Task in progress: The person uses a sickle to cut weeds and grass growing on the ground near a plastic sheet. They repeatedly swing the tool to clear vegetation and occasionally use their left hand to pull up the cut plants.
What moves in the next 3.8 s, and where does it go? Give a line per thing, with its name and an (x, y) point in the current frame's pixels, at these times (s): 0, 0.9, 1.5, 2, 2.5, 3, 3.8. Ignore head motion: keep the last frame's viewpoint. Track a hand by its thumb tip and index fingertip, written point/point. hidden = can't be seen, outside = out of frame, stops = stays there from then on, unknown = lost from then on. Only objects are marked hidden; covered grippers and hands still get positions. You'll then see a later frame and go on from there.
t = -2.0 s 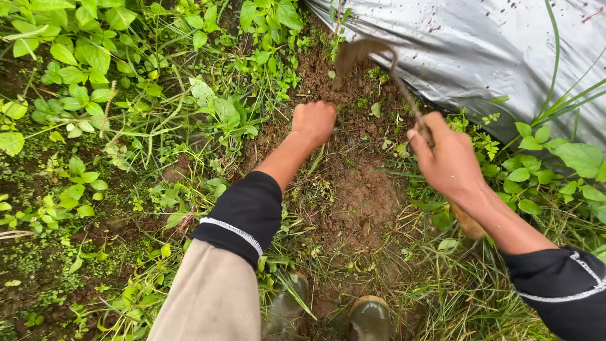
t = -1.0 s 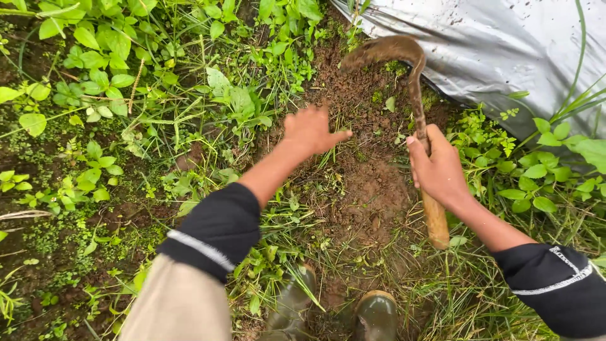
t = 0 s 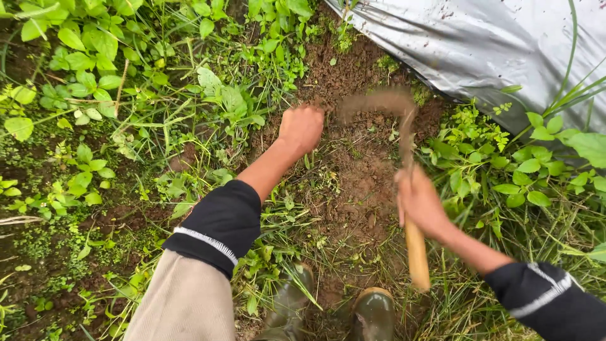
sickle with wooden handle: (407, 161) (376, 216) (423, 133) (366, 185) (354, 200) (389, 159) (350, 162)
left hand: (313, 122)/(313, 121) (289, 184)/(281, 181) (320, 137)/(317, 131) (319, 139)/(316, 139) (294, 160)/(286, 157) (294, 115)/(303, 110) (268, 130)/(281, 123)
right hand: (403, 178)/(397, 182) (379, 232)/(373, 230) (400, 152)/(394, 149) (359, 198)/(353, 201) (352, 214)/(347, 220) (380, 178)/(373, 179) (343, 174)/(338, 177)

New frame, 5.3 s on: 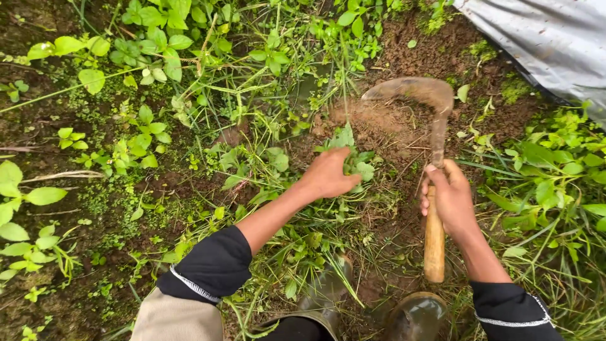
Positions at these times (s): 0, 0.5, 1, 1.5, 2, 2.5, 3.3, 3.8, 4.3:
sickle with wooden handle: (437, 154) (412, 147) (439, 124) (396, 140) (403, 137) (433, 123) (384, 168) (385, 170) (419, 151)
left hand: (364, 179)/(349, 155) (331, 111)/(318, 92) (324, 109)/(325, 106) (325, 108)/(326, 106) (325, 110)/(325, 111) (324, 110)/(325, 112) (322, 134)/(317, 136) (333, 152)/(326, 144) (298, 152)/(281, 126)
right hand: (432, 168)/(424, 166) (405, 160)/(399, 158) (419, 137)/(413, 133) (388, 155)/(380, 155) (396, 149)/(388, 150) (415, 141)/(407, 137) (384, 181)/(379, 184) (386, 184)/(379, 185) (413, 172)/(418, 186)

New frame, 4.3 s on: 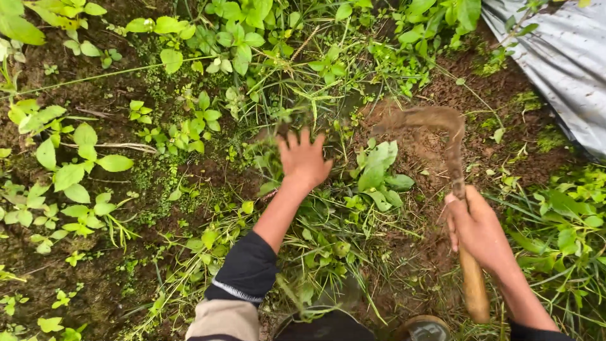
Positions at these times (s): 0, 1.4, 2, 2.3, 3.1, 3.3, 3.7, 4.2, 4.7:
sickle with wooden handle: (457, 180) (384, 182) (449, 186) (563, 181) outside outside outside outside (588, 60)
tall leafy weed: (437, 19) (437, 19) (437, 19) (437, 19) (437, 19) outside outside outside outside
left hand: (336, 161)/(322, 134) (329, 213)/(323, 203) (333, 207)/(332, 200) (363, 189)/(356, 183) outside (492, 5)/outside (424, 23)/outside (463, 10)/outside (437, 21)/(435, 4)
right hand: (448, 198)/(451, 212) (381, 183)/(379, 180) (453, 204)/(456, 216) (551, 200)/(561, 214) outside outside outside outside (565, 86)/(554, 88)

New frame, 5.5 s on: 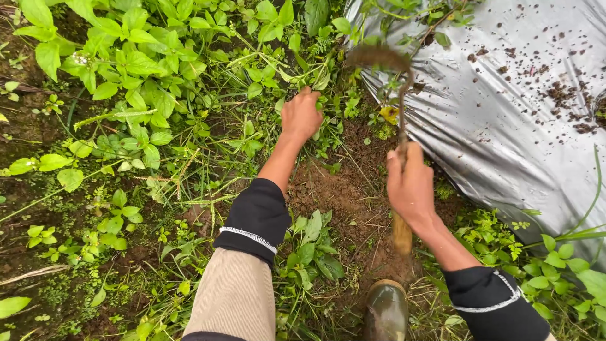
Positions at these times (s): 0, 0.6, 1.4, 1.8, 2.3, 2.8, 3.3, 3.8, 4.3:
sickle with wooden handle: (402, 137) (394, 175) (412, 158) (434, 141) (388, 172) (412, 202) (414, 99) (388, 88) (365, 103)
tall leafy weed: (312, 71) (325, 78) (329, 78) (327, 78) (327, 79) (320, 82) (313, 76) (318, 88) (320, 84)
left hand: (315, 112)/(318, 99) (342, 105)/(333, 101) (346, 111)/(341, 110) (340, 116)/(336, 114) (334, 121)/(330, 117) (329, 122)/(320, 120) (309, 109)/(308, 87) (312, 114)/(316, 116) (312, 116)/(317, 118)
right hand: (394, 155)/(391, 158) (385, 195)/(381, 195) (399, 175)/(397, 176) (408, 168)/(404, 164) (382, 189)/(382, 190) (405, 222)/(402, 225) (394, 124)/(390, 122) (377, 110)/(373, 108) (363, 114)/(360, 116)

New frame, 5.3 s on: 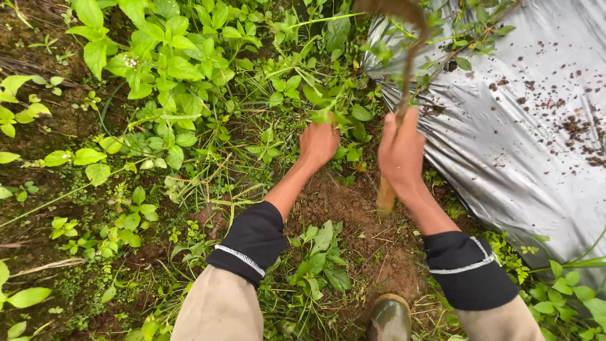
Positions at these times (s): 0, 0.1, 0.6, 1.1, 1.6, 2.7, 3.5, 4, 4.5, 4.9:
sickle with wooden handle: (404, 99) (420, 88) (414, 99) (380, 152) (420, 178) (428, 112) (400, 181) (424, 157) (419, 184) (399, 176)
tall leafy weed: (336, 106) (338, 108) (341, 111) (335, 158) (335, 181) stops
left hand: (338, 130)/(335, 138) (337, 128)/(338, 140) (330, 127)/(335, 128) (310, 193)/(321, 178) (357, 142)/(351, 138) (339, 109)/(338, 120) (338, 133)/(337, 143) (319, 151)/(321, 134) (324, 142)/(323, 135) (319, 147)/(317, 145)
right hand: (392, 119)/(389, 120) (402, 109)/(397, 111) (394, 123)/(392, 120) (374, 170)/(374, 169) (413, 198)/(410, 198) (413, 130)/(410, 131) (392, 198)/(389, 200) (413, 179)/(411, 183) (413, 199)/(410, 200) (392, 195)/(389, 197)

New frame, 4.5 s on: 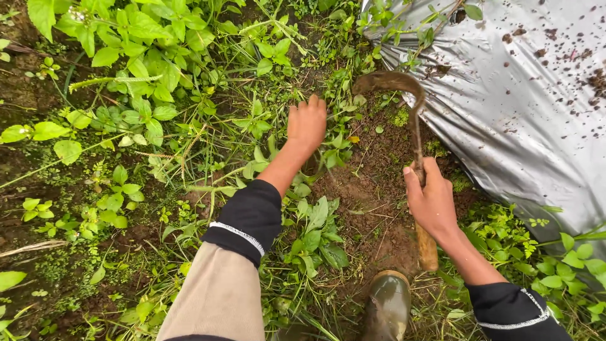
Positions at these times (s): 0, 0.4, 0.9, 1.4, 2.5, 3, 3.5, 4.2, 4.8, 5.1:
sickle with wooden handle: (419, 156) (397, 148) (393, 170) (421, 166) (423, 145) (418, 138) (385, 178) (378, 227) (368, 227) (400, 189)
left hand: (318, 116)/(317, 108) (313, 121)/(310, 119) (322, 131)/(315, 127) (332, 120)/(328, 109) (321, 135)/(310, 112) (313, 133)/(311, 127) (313, 131)/(310, 130) (316, 152)/(309, 149) (299, 151)/(286, 127) (304, 144)/(291, 137)
right hand: (411, 173)/(408, 174) (389, 169)/(386, 171) (384, 187)/(382, 188) (410, 191)/(409, 193) (404, 172)/(399, 172) (396, 165)/(390, 163) (376, 193)/(373, 194) (373, 241)/(369, 244) (364, 243)/(358, 243) (392, 210)/(389, 209)

